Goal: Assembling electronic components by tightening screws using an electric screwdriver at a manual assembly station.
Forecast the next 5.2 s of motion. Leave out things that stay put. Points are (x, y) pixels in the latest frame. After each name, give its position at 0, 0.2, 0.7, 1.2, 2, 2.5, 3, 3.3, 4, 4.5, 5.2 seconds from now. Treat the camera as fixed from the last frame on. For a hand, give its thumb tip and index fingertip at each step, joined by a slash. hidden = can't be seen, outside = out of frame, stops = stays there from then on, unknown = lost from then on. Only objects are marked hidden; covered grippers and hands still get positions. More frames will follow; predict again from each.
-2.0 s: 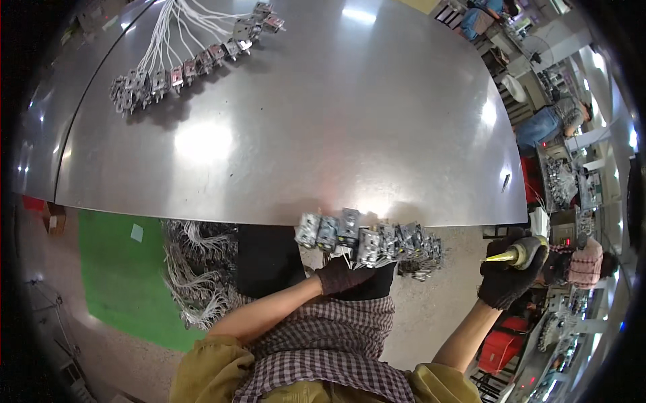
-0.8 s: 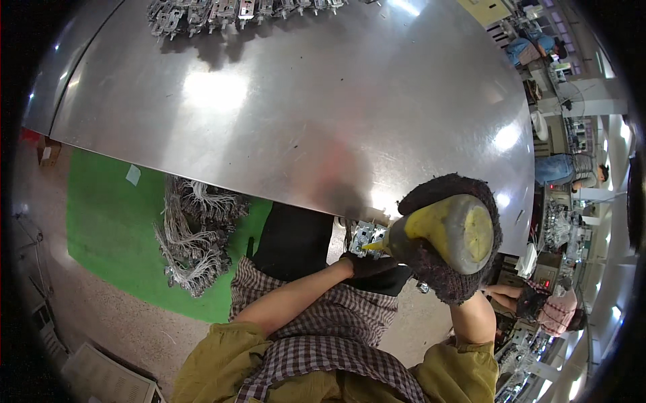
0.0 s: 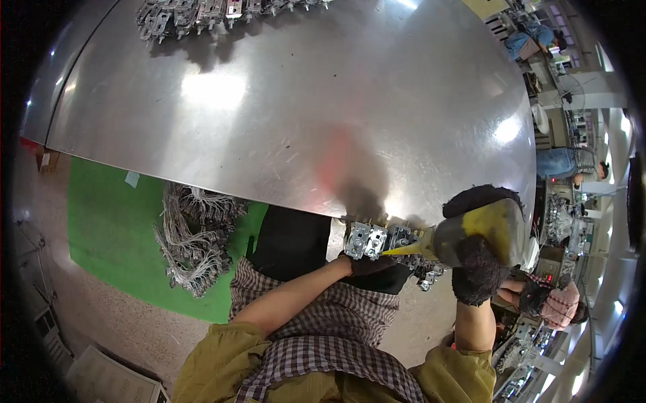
bunch of wired metal thermostat components: (390, 241) (389, 240) (388, 246) (385, 245) (384, 245) (376, 238) (371, 242) (363, 243) hidden hidden hidden
squeeze bottle with yellow nozzle: (472, 236) (458, 238) (460, 210) (494, 251) (508, 264) (489, 277) (505, 260) (498, 269) (500, 254) (500, 262) (470, 265)
left hand: (388, 265)/(392, 248) (384, 264)/(389, 247) (385, 265)/(390, 249) (383, 265)/(389, 249) (384, 261)/(390, 249) (386, 258)/(387, 245) (379, 261)/(383, 246) (370, 261)/(375, 236) unknown
right hand: (460, 243)/(477, 190) (428, 246)/(459, 201) (475, 218)/(473, 188) (492, 252)/(506, 212) (523, 268)/(520, 236) (481, 282)/(499, 243) (520, 263)/(514, 238) (507, 269)/(507, 244) (517, 258)/(510, 236) (510, 267)/(507, 236) (448, 271)/(469, 233)

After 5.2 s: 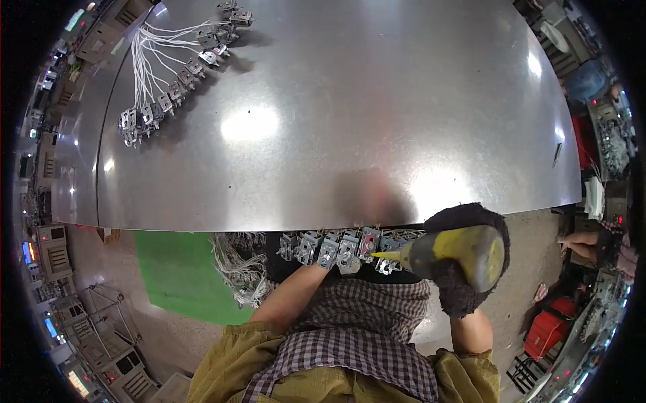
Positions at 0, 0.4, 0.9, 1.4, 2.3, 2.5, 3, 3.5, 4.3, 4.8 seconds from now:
squeeze bottle with yellow nozzle: (452, 255) (472, 225) (481, 269) (475, 262) (468, 285) (477, 265) (493, 268) (471, 282) (491, 284) (518, 265)
right hand: (421, 266)/(445, 213) (470, 231)/(476, 203) (481, 277)/(496, 235) (471, 260)/(479, 239) (433, 292)/(465, 252) (447, 279)/(476, 245) (498, 271)/(506, 244) (456, 278)/(475, 252) (476, 288)/(501, 258) (533, 267)/(526, 247)

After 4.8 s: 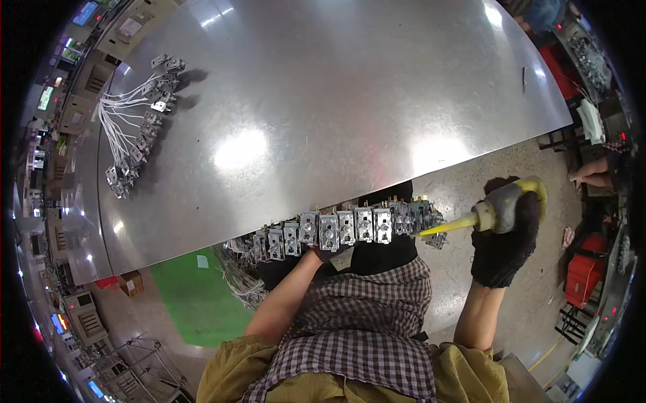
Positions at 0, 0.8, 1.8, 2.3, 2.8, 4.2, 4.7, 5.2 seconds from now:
bunch of wired metal thermostat components: (343, 228) (308, 220) (324, 223) (321, 228) (317, 232) (317, 228) (309, 232) (303, 235)
squeeze bottle with yellow nozzle: (505, 207) (418, 199) (327, 268) (330, 216) (303, 253) (420, 181) (395, 216) (390, 198)
left hand: (353, 234)/(354, 217) (336, 231)/(329, 213) (354, 227)/(346, 207) (343, 228)/(332, 211) (337, 230)/(325, 212) (329, 226)/(327, 212) (331, 228)/(319, 210) (334, 233)/(321, 214)
right hand: (522, 202)/(508, 182) (470, 207)/(418, 125) (301, 263)/(282, 219) (310, 225)/(340, 148) (293, 263)/(265, 209) (455, 171)/(422, 133) (398, 224)/(404, 160) (378, 203)/(387, 168)

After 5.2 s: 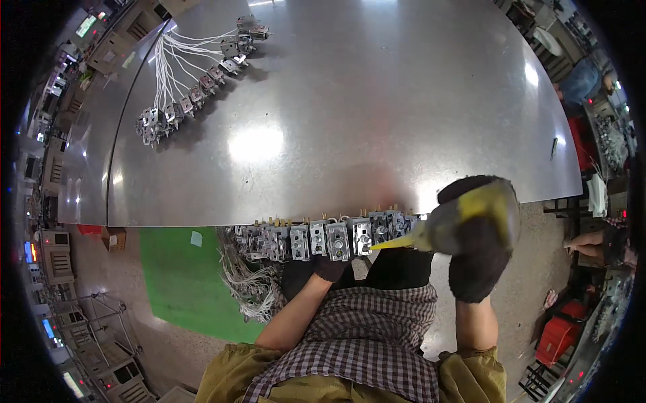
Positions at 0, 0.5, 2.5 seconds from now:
squeeze bottle with yellow nozzle: (466, 221) (480, 227) (505, 236)
left hand: (358, 244)/(352, 222) (345, 246)/(341, 228) (340, 243)/(338, 225)
right hand: (463, 222)/(464, 196) (490, 223)/(485, 197) (520, 237)/(512, 204)

